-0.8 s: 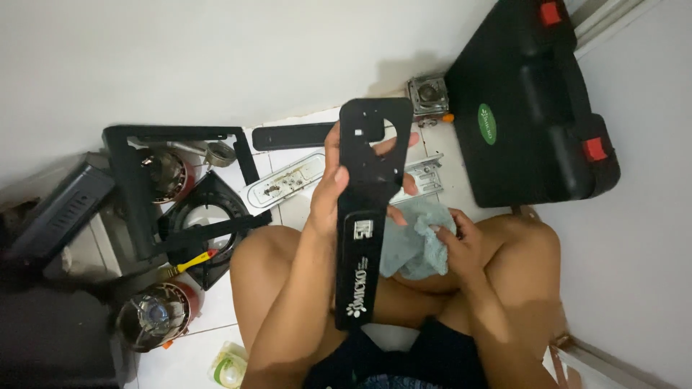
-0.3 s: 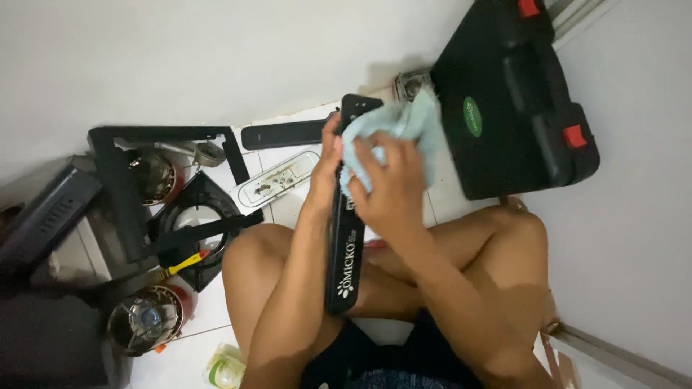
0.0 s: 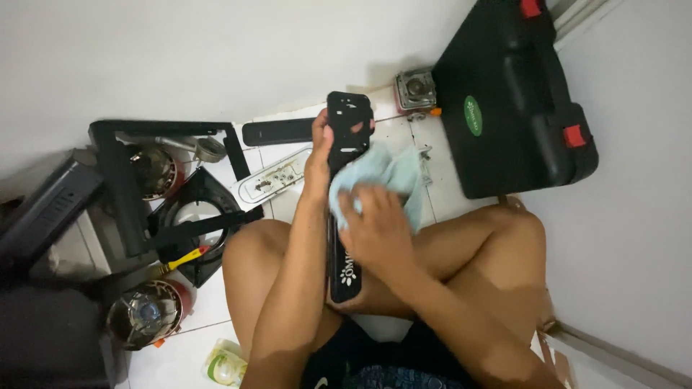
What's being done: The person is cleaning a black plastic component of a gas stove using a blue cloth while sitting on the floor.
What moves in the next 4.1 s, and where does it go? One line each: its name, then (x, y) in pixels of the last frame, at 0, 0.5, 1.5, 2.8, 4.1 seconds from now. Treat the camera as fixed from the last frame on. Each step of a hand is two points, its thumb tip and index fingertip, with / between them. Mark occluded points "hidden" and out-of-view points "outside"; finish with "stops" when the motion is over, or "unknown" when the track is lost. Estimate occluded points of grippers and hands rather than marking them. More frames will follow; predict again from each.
black plastic stove panel: (342, 168) (347, 181) (338, 174) (333, 182) (334, 180)
light blue cloth: (381, 182) (369, 226) (384, 215) (404, 269) (394, 236)
left hand: (326, 123)/(333, 105) (319, 119)/(327, 99) (308, 114)/(316, 92) (297, 113)/(309, 90) (284, 119)/(314, 83)
right hand: (344, 219)/(339, 191) (346, 251)/(341, 226) (349, 246)/(342, 212) (404, 226)/(400, 217) (390, 222)/(392, 212)

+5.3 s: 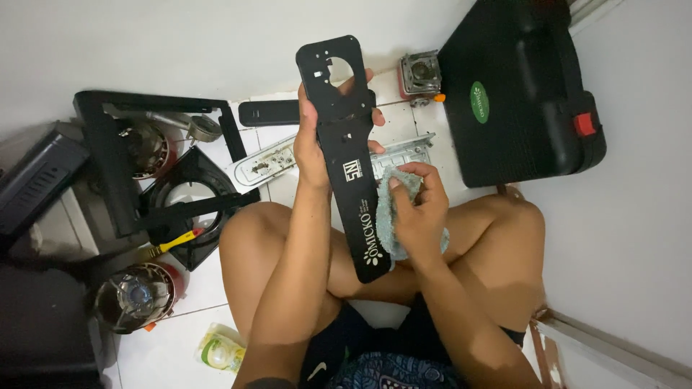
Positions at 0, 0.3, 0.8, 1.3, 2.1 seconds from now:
right hand: (394, 185)/(401, 170) (368, 199)/(380, 180) (371, 195)/(381, 182) (375, 192)/(384, 190) (369, 195)/(380, 179)

